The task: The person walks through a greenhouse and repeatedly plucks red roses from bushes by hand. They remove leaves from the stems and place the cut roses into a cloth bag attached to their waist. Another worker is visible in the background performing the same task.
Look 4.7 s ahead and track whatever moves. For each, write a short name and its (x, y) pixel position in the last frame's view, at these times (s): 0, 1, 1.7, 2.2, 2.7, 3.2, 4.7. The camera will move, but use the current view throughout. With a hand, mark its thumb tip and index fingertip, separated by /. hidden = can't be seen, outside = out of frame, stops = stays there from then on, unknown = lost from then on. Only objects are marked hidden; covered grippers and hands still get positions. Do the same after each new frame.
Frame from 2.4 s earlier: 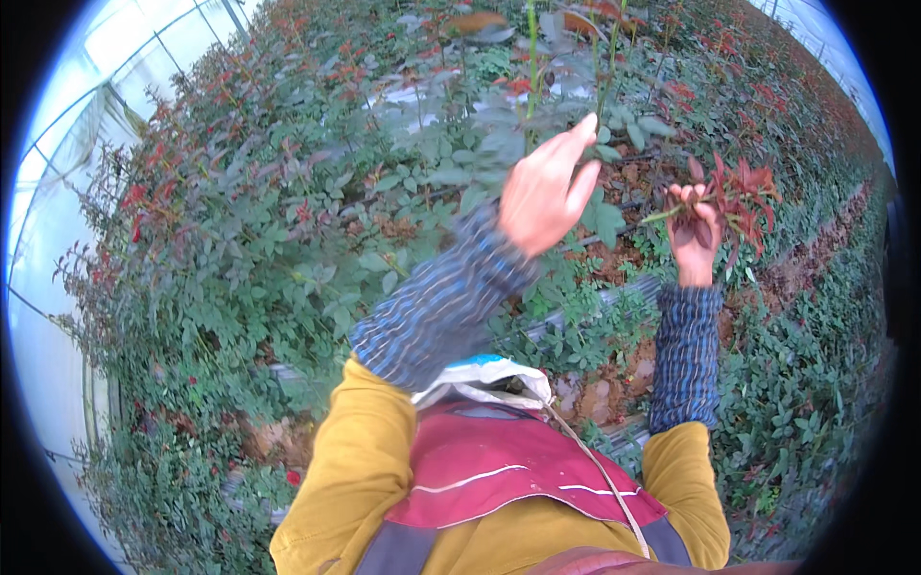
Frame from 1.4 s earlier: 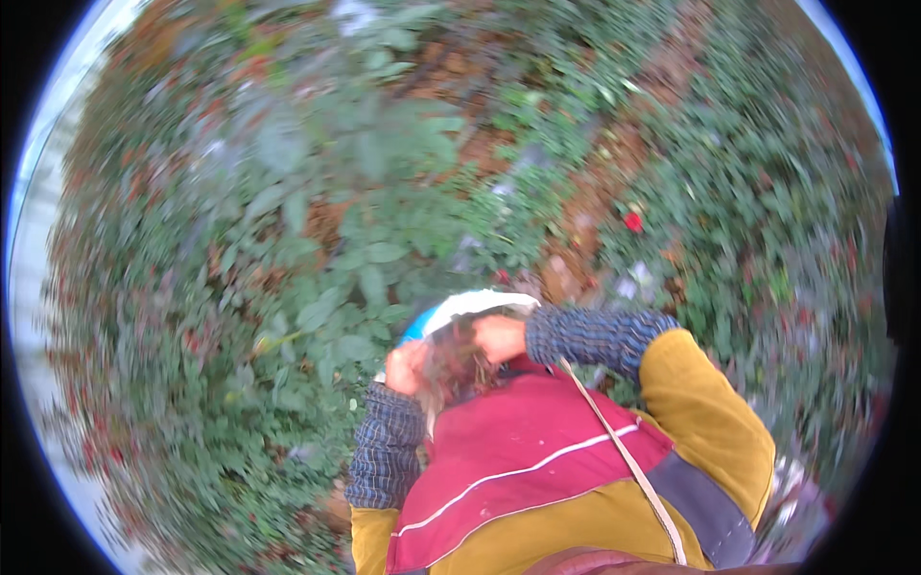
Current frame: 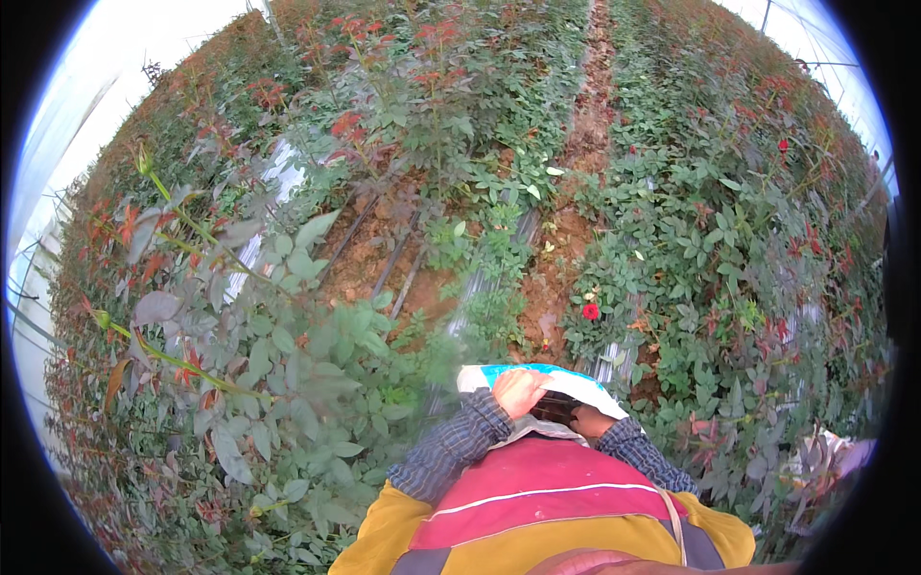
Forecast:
white and blue sack: (544, 394) (561, 262) (565, 229) (576, 213) (592, 178) (592, 128) (596, 161)
left hand: (542, 389)/(549, 377) (532, 279)/(534, 270) (527, 250)/(527, 243) (539, 233)/(543, 227) (564, 188)/(566, 185) (578, 133)/(578, 129) (507, 34)/(500, 34)
right hand: (564, 420)/(558, 417) (581, 303)/(575, 291) (577, 256)/(568, 250) (595, 242)/(587, 240) (605, 205)/(599, 207) (610, 168)/(606, 169) (621, 190)/(618, 193)

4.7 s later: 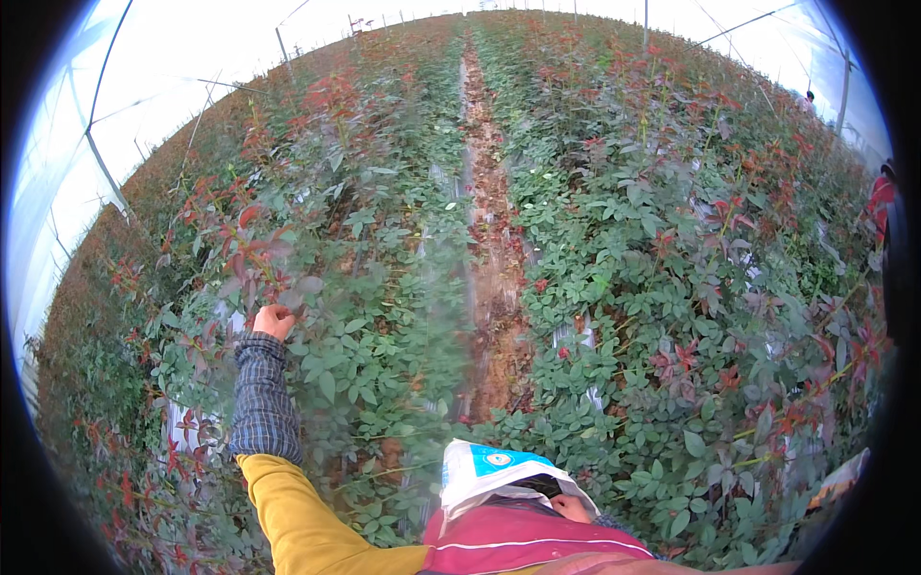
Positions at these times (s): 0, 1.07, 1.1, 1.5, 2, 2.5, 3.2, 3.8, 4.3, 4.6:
small red rose shoots: hidden hidden hidden hidden (238, 297) (272, 278) (283, 277) (289, 287) (262, 291) (265, 275)
left hand: (295, 319)/(288, 316) (300, 318)/(295, 312) (301, 317)/(294, 313) (295, 317)/(294, 314) (257, 296)/(257, 298) (286, 290)/(284, 274) (299, 289)/(294, 273) (299, 298)/(292, 292) (271, 293)/(265, 293) (272, 284)/(262, 268)

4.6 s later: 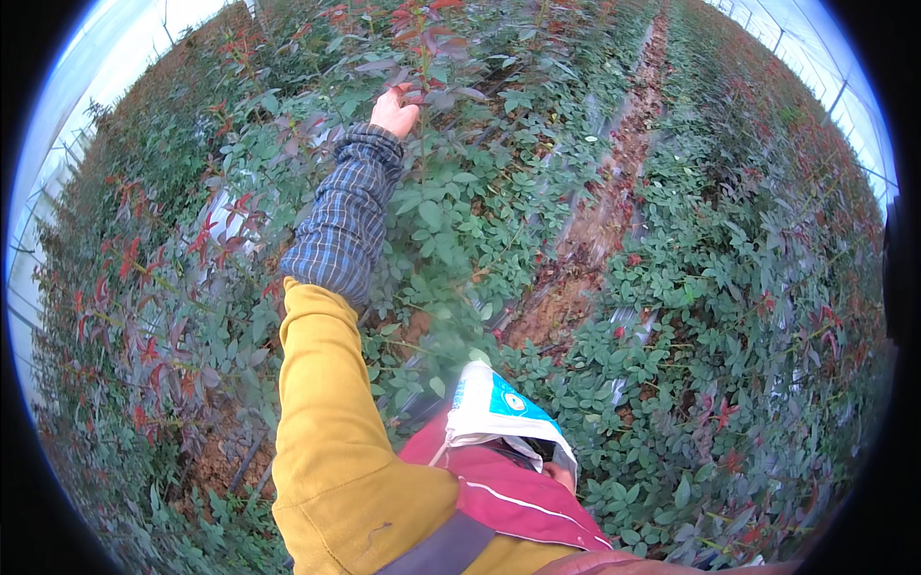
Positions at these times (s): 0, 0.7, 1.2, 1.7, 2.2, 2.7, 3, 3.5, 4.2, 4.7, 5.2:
white and blue sack: (504, 415) (510, 306) stops
small red rose shoots: (407, 95) (454, 130) (435, 141) (439, 140) hidden hidden hidden hidden hidden hidden hidden
left hand: (411, 107)/(407, 88) (458, 135)/(461, 123) (459, 148)/(455, 135) (457, 141)/(456, 126) (458, 146)/(463, 137) (454, 148)/(458, 136) (448, 141)/(452, 135) (425, 136)/(438, 129) (431, 133)/(451, 124) stops
right hand: (545, 471)/(542, 467) (499, 117)/(506, 115) (465, 139)/(461, 136) (465, 113)/(470, 123) (466, 111)/(475, 123) (467, 115)/(477, 131) (476, 111)/(475, 124) (485, 60)/(472, 50) (456, 100)/(444, 105) (476, 77)/(477, 86) (471, 82)/(471, 87)

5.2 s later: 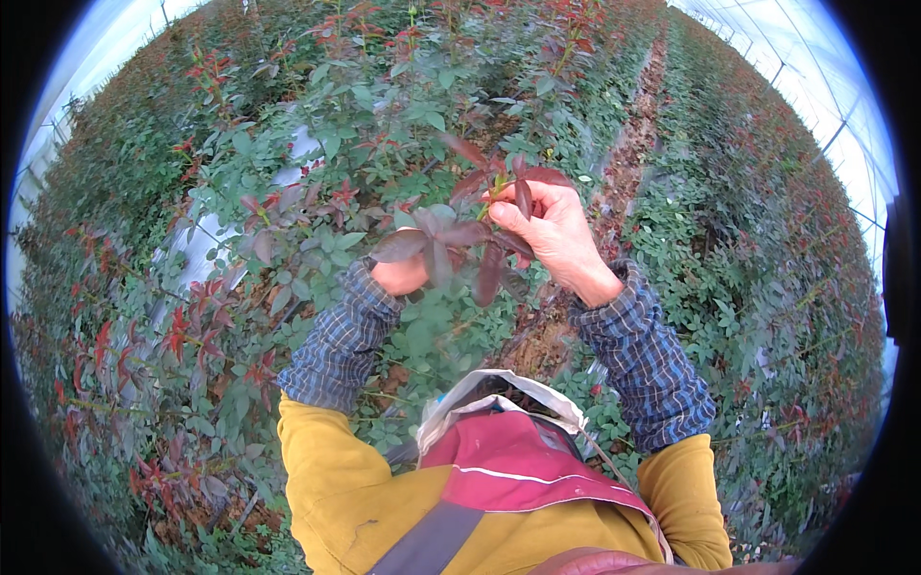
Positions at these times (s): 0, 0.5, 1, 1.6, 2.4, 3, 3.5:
white and blue sack: (498, 398) (498, 398) (498, 398) (498, 398) (527, 398) (531, 395) (508, 395)
left hand: (430, 230)/(451, 217) (446, 244)/(467, 220) (442, 246)/(459, 222) (425, 241)/(429, 219) (516, 394)/(516, 398) (509, 374)/(510, 374) (492, 395)/(493, 388)
right hand: (494, 208)/(492, 207) (524, 211)/(516, 195) (520, 223)/(513, 209) (490, 218)/(485, 208) (522, 397)/(527, 394) (512, 401)/(513, 400) (497, 423)/(494, 420)

